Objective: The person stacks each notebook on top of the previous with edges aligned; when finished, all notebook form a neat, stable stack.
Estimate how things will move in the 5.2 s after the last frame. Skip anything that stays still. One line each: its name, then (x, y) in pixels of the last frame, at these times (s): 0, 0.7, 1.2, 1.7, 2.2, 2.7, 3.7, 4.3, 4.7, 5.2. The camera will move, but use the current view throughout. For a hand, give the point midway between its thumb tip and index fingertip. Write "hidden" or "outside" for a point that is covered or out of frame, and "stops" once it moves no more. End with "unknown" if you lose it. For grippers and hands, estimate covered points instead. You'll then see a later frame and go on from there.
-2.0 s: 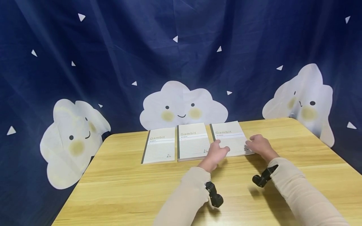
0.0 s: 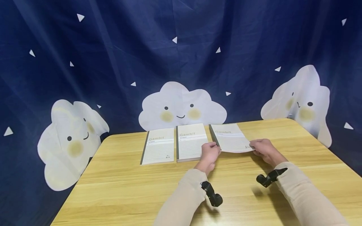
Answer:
white Gambol notebook with dark spine: (230, 137) (228, 137) (222, 135) (209, 137) (198, 138) (193, 139) stops
left hand: (218, 146) (215, 146) (208, 146) (194, 149) (182, 150) (176, 151) (176, 154) stops
right hand: (250, 144) (248, 144) (242, 143) (228, 144) (215, 144) (209, 144) (209, 148) stops

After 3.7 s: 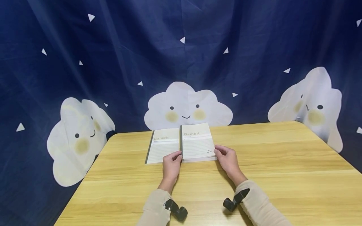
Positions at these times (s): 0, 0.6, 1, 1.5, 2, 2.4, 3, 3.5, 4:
left hand: (181, 154) (182, 155) (182, 155) (181, 155) (170, 151) (154, 149) (145, 151) (146, 151) (144, 155)
right hand: (214, 149) (215, 150) (215, 150) (216, 148) (205, 140) (185, 144) (168, 146) (167, 149) (169, 150)

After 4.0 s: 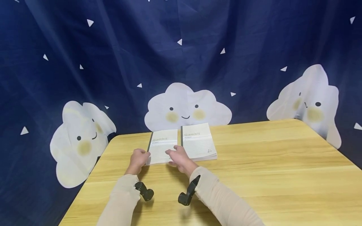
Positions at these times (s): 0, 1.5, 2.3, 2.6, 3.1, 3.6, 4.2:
white Gambol notebook with dark spine: (162, 147) (154, 150) (155, 150) (156, 148) (166, 143) (184, 139) hidden
left hand: (145, 155) (137, 158) (137, 157) (139, 155) (150, 151) (168, 148) unknown
right hand: (169, 150) (165, 153) (167, 154) (170, 151) (181, 147) (199, 144) unknown

